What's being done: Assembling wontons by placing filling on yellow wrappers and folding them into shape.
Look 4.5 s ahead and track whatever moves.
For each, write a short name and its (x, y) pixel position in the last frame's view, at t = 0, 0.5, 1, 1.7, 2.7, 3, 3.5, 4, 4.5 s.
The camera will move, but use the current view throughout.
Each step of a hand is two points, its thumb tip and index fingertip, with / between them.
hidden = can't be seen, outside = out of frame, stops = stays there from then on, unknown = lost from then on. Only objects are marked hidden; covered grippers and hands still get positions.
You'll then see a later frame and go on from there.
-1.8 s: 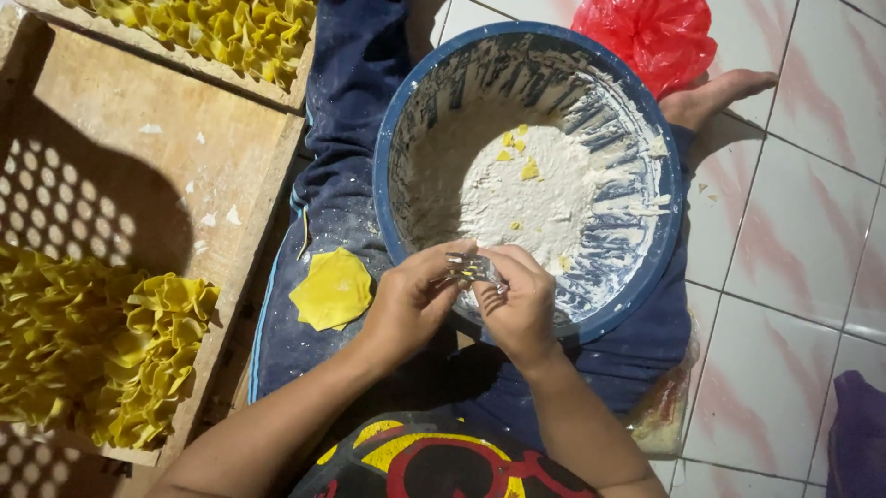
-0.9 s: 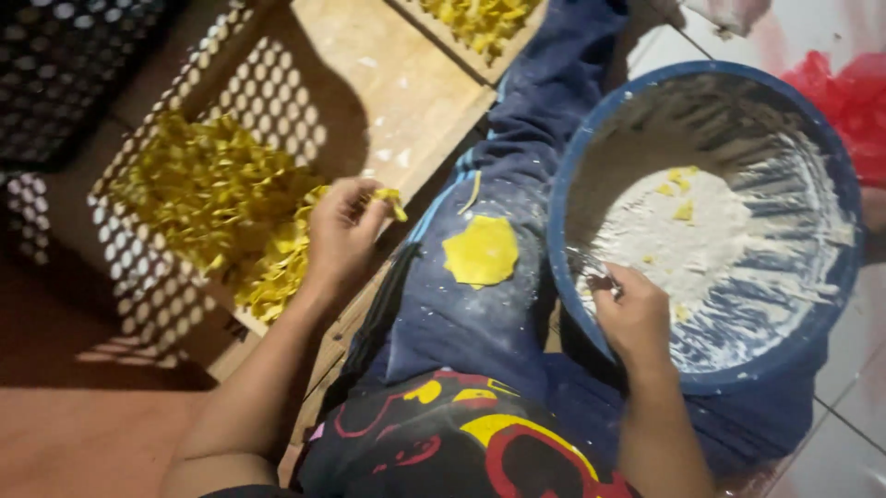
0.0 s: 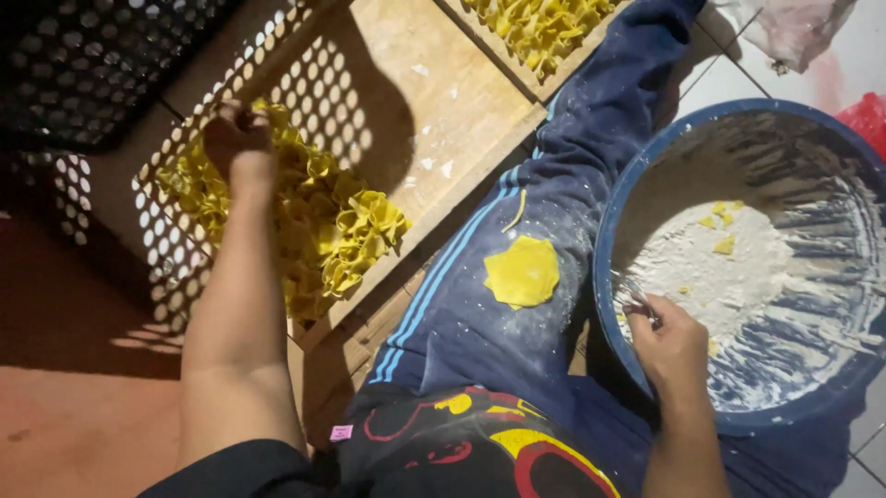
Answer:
metal fork: (637, 303) (639, 303) (645, 305) (639, 297) (662, 237) (675, 242) (671, 242) (658, 244) (645, 249)
yellow wonton wrapper: (522, 271) (522, 271) (522, 271) (550, 264) (559, 270) (564, 265) (574, 270) (542, 250) (558, 240)
left hand: (263, 114)/(258, 115) (240, 103)/(241, 95) (239, 111)/(237, 105) (547, 300)/(541, 296) (556, 305)/(549, 305) (559, 299)/(552, 298) (560, 297)/(554, 298) (503, 229)/(516, 234) (528, 229)/(540, 224)
right hand: (628, 316)/(633, 303) (637, 320)/(641, 299) (640, 318)/(643, 300) (644, 310)/(640, 298) (689, 268)/(673, 260) (702, 270)/(681, 258) (700, 272)/(680, 263) (682, 278)/(665, 276) (664, 278)/(652, 281)

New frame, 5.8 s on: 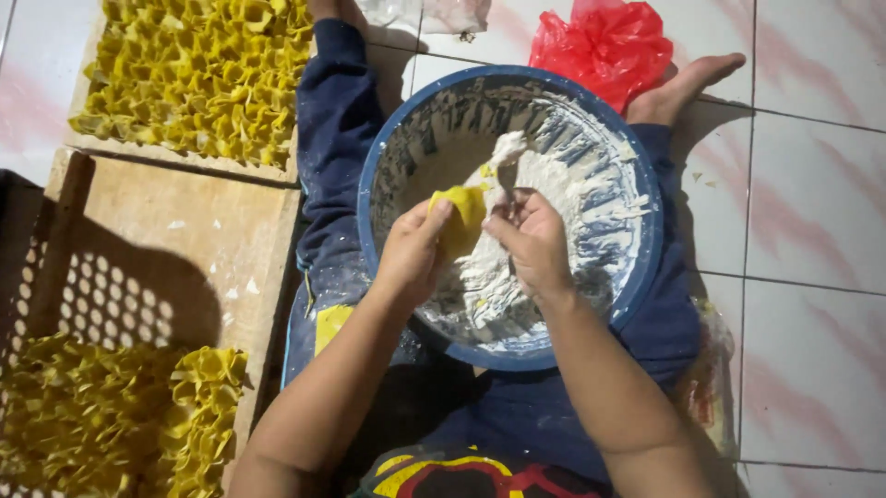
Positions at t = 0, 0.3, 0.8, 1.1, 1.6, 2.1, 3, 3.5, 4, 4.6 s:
metal fork: (508, 183) (487, 191) (462, 203) (487, 198) (480, 223) (516, 215) (518, 194) (509, 206) (488, 204) (520, 196)
yellow wonton wrapper: (460, 219) (457, 196) (436, 193) (437, 196) (462, 234) (476, 218) (478, 216) (481, 216) (489, 217) (462, 217)
left hand: (443, 205)/(454, 207) (425, 186)/(443, 177) (397, 194)/(422, 188) (397, 189)/(420, 182) (438, 199)/(470, 217) (461, 218)/(470, 214) (463, 216)/(466, 205) (471, 226)/(468, 211) (484, 233)/(490, 209) (467, 225)/(463, 200)
right hand: (480, 223)/(496, 203) (498, 220)/(496, 215) (487, 224)/(480, 211) (491, 227)/(491, 209) (472, 226)/(475, 221) (489, 217)/(491, 210) (505, 211)/(502, 210) (478, 223)/(487, 223) (492, 227)/(491, 220) (507, 214)/(500, 209)

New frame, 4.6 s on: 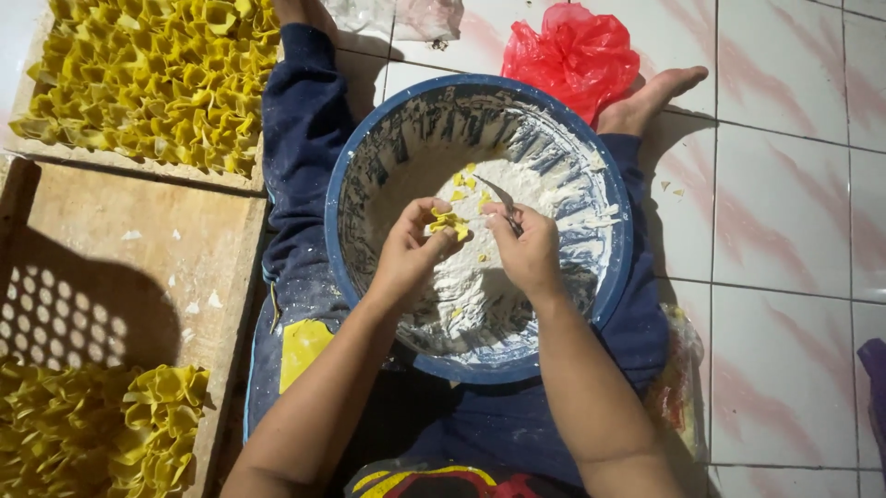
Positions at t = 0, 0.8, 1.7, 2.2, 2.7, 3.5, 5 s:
metal fork: (504, 202) (495, 207) (494, 208) (482, 211) (475, 218) (462, 217) (459, 230)
yellow wonton wrapper: (447, 223) (456, 223) (443, 212) (438, 211) (235, 279) outside hidden
yellow wonton wrapper: (303, 349) (303, 349) (303, 349) (303, 349) (303, 349) (303, 349) (319, 339)
left hand: (452, 231)/(447, 205) (457, 233)/(453, 219) (445, 217)/(442, 205) (433, 213)/(435, 206) (233, 287)/(229, 272) outside (334, 363)/(326, 350)
right hand: (491, 220)/(484, 214) (479, 230)/(473, 221) (492, 230)/(474, 221) (489, 232)/(471, 225) (483, 238)/(469, 237) (476, 240)/(463, 230) (467, 246)/(463, 237)

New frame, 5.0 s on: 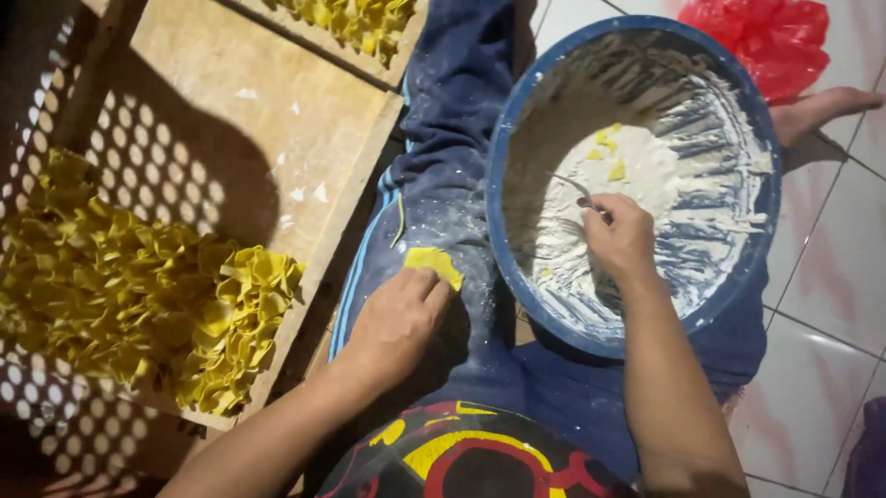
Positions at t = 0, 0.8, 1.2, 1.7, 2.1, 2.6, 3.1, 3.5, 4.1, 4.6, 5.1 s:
metal fork: (584, 195) (657, 206) (615, 226) (692, 193) (625, 180) (611, 175) (657, 159) (620, 168) (602, 173) (662, 164) (618, 166)
yellow wonton wrapper: (433, 267) (595, 233) (575, 235) (550, 189) (548, 197) (550, 201) (554, 196) (552, 207) (545, 208) (565, 211) (545, 216)
small yellow wrapper scrap: (616, 172) (616, 172) (616, 172) (616, 172) (616, 172) (617, 180) (618, 191) (590, 205) (591, 202) (609, 192) (584, 200)
left hand: (448, 297)/(446, 282) (575, 228)/(578, 216) (577, 213)/(590, 220) (557, 183)/(560, 167) (543, 184)/(553, 173) (545, 187)/(556, 176) (537, 180)/(554, 177) (529, 187)/(549, 188) (521, 185)/(536, 194) (556, 172)/(579, 182) (525, 185)/(541, 197)
right hand: (587, 214)/(585, 203) (613, 241)/(617, 221) (588, 254)/(597, 228) (671, 209)/(663, 207) (632, 190)/(629, 177) (625, 187)/(624, 184) (640, 192)/(643, 188) (610, 200)/(607, 199) (603, 198)/(602, 196) (634, 193)/(634, 188) (602, 188)/(608, 185)

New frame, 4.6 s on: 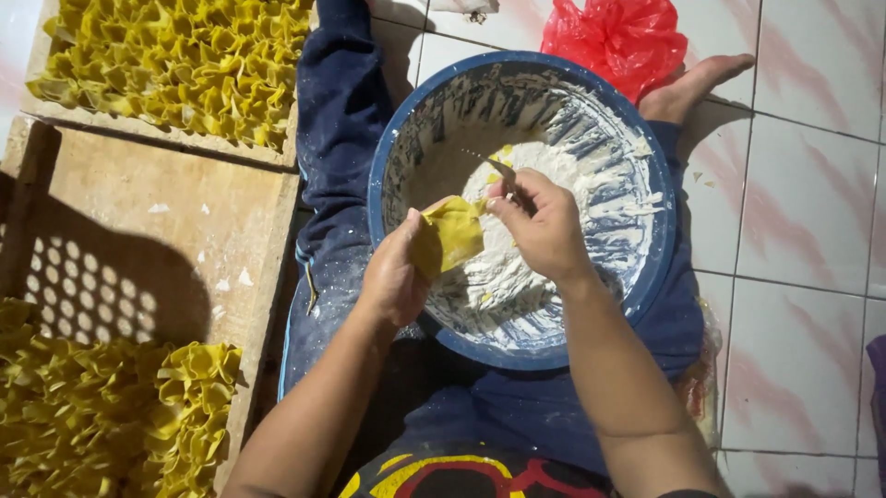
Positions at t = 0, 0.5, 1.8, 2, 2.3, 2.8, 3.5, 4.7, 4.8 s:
metal fork: (504, 174) (468, 186) (508, 259) (500, 250) (512, 233) (477, 238) (514, 267) (513, 230) (523, 232)
small yellow wrapper scrap: (478, 209) (459, 221) hidden hidden hidden hidden hidden hidden hidden
left hand: (415, 205)/(447, 207) (411, 221)/(433, 227) (428, 218)/(439, 202) (419, 213)/(433, 193) (408, 211)/(426, 191) (405, 215)/(426, 209) (406, 215)/(427, 201) (404, 218)/(432, 222) (403, 216)/(432, 219)
right hand: (491, 205)/(488, 201) (461, 208)/(464, 204) (530, 264)/(529, 272) (520, 262)/(514, 268) (530, 251)/(521, 242) (503, 246)/(496, 234) (536, 266)/(537, 272) (539, 251)/(533, 239) (546, 251)/(543, 241)

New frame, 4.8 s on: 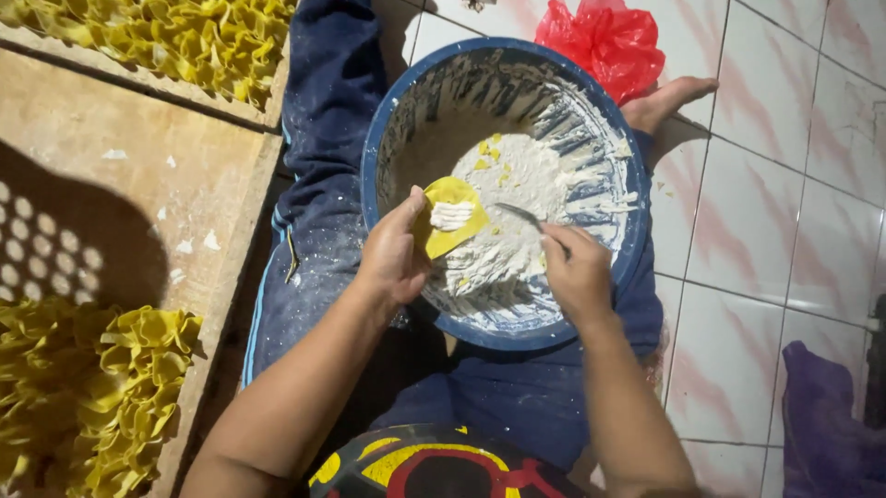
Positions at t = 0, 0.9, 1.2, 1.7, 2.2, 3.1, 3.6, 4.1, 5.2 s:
metal fork: (523, 216) (508, 227) (507, 226) (486, 218) (503, 227) (500, 246) (529, 237) (514, 247) (541, 203)
yellow wonton wrapper: (451, 216) (451, 213) (451, 212) (463, 234) (451, 219) (449, 237) (471, 218) (472, 227) (472, 220)
left hand: (409, 188)/(436, 194) (411, 191)/(438, 194) (411, 191)/(439, 193) (432, 192)/(453, 213) (409, 184)/(444, 190) (435, 186)/(469, 206) (465, 219)/(461, 214) (468, 222)/(461, 214) (463, 224)/(461, 205)
right hand: (544, 236)/(542, 226) (533, 243)/(527, 240) (530, 238)/(524, 236) (513, 222)/(506, 210) (504, 231)/(500, 207) (471, 225)/(469, 220) (478, 223)/(483, 215) (473, 226)/(475, 220) (493, 211)/(486, 210)

